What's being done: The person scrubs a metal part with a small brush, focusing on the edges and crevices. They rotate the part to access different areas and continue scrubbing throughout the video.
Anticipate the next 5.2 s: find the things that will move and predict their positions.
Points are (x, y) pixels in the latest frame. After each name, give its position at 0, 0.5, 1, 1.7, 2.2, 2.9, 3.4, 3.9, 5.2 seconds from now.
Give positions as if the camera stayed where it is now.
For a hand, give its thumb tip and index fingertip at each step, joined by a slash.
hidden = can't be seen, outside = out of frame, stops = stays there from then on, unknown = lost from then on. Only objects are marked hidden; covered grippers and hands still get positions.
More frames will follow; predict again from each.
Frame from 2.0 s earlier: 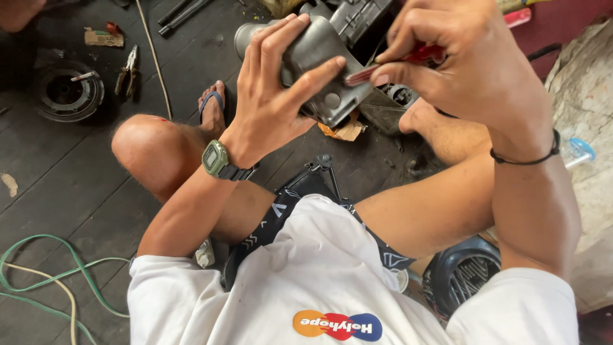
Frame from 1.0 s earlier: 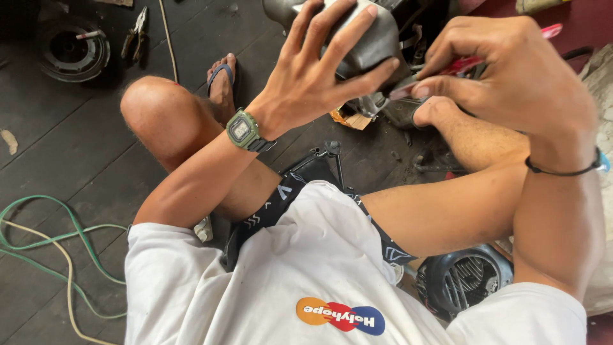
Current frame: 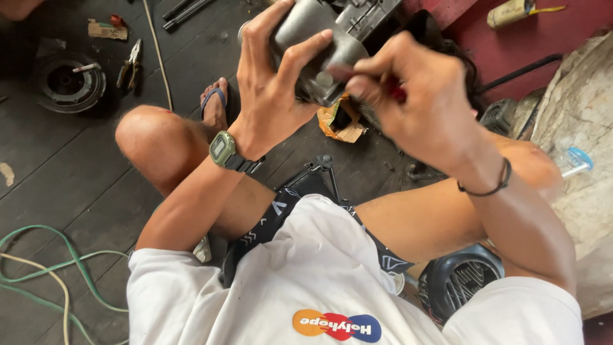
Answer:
red toothbrush: (397, 92) (405, 75) (384, 96) (389, 93) (394, 87) (389, 96) (415, 72) (380, 102) (378, 104)
left hand: (341, 79)/(328, 32) (325, 75)/(316, 28) (333, 73)/(318, 30) (336, 73)/(321, 31) (333, 76)/(318, 32) (325, 70)/(317, 32) (335, 73)/(320, 33) (329, 79)/(318, 39) (334, 74)/(318, 38)
right hand: (355, 82)/(370, 70) (357, 60)/(368, 44) (340, 88)/(353, 74) (346, 87)/(359, 69) (354, 74)/(365, 60) (340, 90)/(351, 73) (369, 51)/(382, 41) (334, 100)/(347, 83) (335, 101)/(345, 83)

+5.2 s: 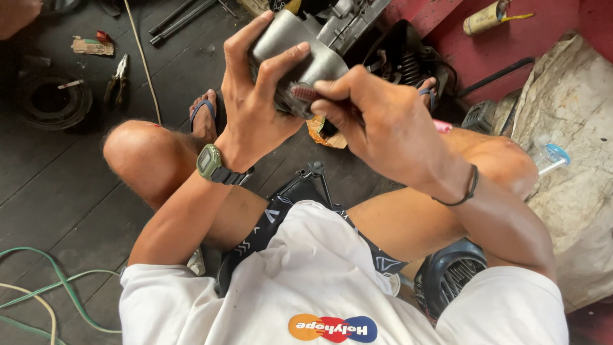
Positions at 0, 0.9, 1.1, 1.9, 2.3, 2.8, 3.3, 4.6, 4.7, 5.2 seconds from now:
silver metal engine cover: (295, 59) (295, 58) (295, 57) (286, 53) stops
red toothbrush: (362, 108) (372, 102) (394, 79) (370, 110) (377, 105) (362, 117) (372, 103) (363, 122) (372, 108) (361, 120)
left hand: (320, 81)/(303, 47) (314, 78)/(302, 43) (320, 82)/(305, 42) (303, 82)/(290, 37) (313, 71)/(290, 30) (308, 70)/(287, 30) (309, 73)/(289, 31) (299, 81)/(286, 36) stops
right hand: (321, 106)/(330, 89) (330, 97)/(340, 82) (351, 64)/(363, 54) (330, 102)/(343, 91) (337, 96)/(346, 80) (323, 113)/(331, 102) (331, 96)/(342, 81) (324, 112)/(334, 98) (330, 91)/(342, 81) (323, 111)/(333, 99)

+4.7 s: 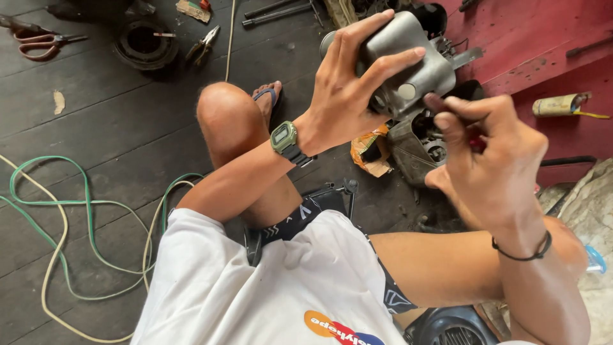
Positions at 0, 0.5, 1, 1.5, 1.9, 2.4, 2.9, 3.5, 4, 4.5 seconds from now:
silver metal engine cover: (403, 63) (403, 64) (402, 64) (402, 64) (398, 73) (368, 112) (361, 115) (358, 120) (351, 118) (353, 120)
red toothbrush: (476, 142) (460, 149) (470, 145) (469, 145) (465, 154) (447, 174) (426, 178) (425, 184) (417, 180) (427, 178)
left hand: (392, 97)/(417, 52) (391, 97)/(417, 54) (393, 97)/(417, 55) (393, 101)/(418, 57) (390, 102)/(414, 63) (377, 133)/(381, 98) (369, 137)/(374, 103) (362, 139)/(370, 108) (360, 141)/(363, 107) (359, 140)/(363, 111)
right hand: (439, 114)/(457, 109) (425, 129)/(440, 122) (434, 120)/(454, 110) (431, 124)/(451, 121) (432, 131)/(451, 126) (408, 158)/(420, 147) (394, 162)/(401, 155) (388, 171)/(402, 167) (384, 162)/(396, 155) (395, 159)/(402, 151)

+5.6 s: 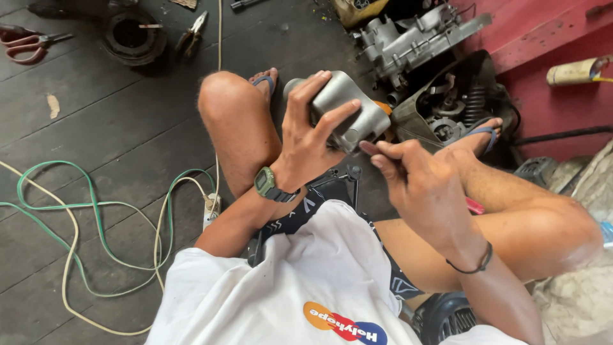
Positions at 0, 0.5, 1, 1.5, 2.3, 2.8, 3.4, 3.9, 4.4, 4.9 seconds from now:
right hand: (379, 157)/(387, 150) (375, 159)/(385, 152) (391, 147)/(397, 141) (377, 163)/(383, 153) (379, 152)/(392, 149) (386, 153)/(396, 150) (389, 156)/(399, 149) (379, 165)/(389, 157) (376, 164)/(381, 155) (389, 150)/(398, 151)

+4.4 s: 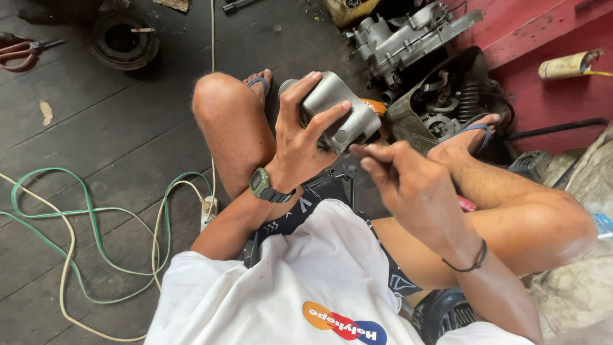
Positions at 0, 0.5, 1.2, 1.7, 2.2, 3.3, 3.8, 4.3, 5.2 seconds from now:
red toothbrush: (404, 174) (415, 168) (402, 176) (408, 174) (408, 174) (405, 176) (400, 180) (406, 175) (402, 140)
left hand: (350, 131)/(347, 104) (348, 129)/(347, 103) (343, 135)/(346, 107) (349, 135)/(347, 109) (349, 134)/(346, 109) (346, 136)/(345, 109) (344, 135)/(345, 109) (346, 135)/(347, 110) (340, 131)/(332, 96)
right hand: (368, 163)/(373, 154) (381, 149)/(390, 149) (369, 165)/(376, 154) (375, 156)/(385, 154) (375, 156)/(383, 151) (373, 161)/(379, 154) (367, 167)/(375, 157) (370, 158)/(380, 153) (354, 128)/(352, 50)

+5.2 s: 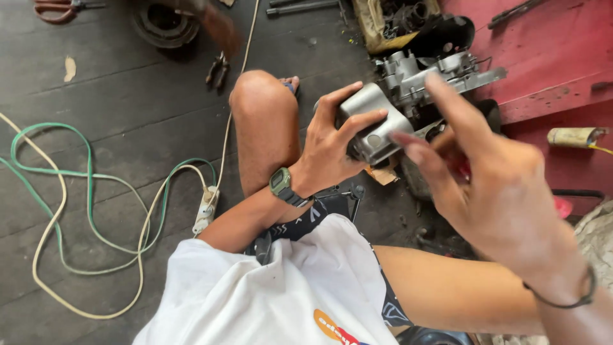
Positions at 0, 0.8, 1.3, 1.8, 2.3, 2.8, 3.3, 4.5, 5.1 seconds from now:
silver metal engine cover: (370, 122) (385, 121) (459, 108) (429, 116) (423, 114) (420, 121) (420, 121) (419, 129) (417, 131)
red toothbrush: (465, 169) (491, 194) (496, 210) (482, 199) (475, 192) (463, 199) (476, 195) (474, 205) (468, 204)
left hand: (377, 146)/(382, 112) (383, 156)/(395, 108) (421, 146)/(485, 107) (414, 147)/(445, 111) (415, 141)/(440, 108) (400, 152)/(439, 117) (405, 147)/(440, 116) (396, 153)/(441, 126) (406, 155)/(437, 128)
right hand: (414, 147)/(436, 75) (440, 171)/(460, 144) (473, 176)/(482, 169) (457, 168)/(466, 156) (452, 163)/(457, 152) (439, 175)/(445, 165) (452, 169)/(459, 158) (447, 182)/(455, 171) (445, 181)/(452, 171)

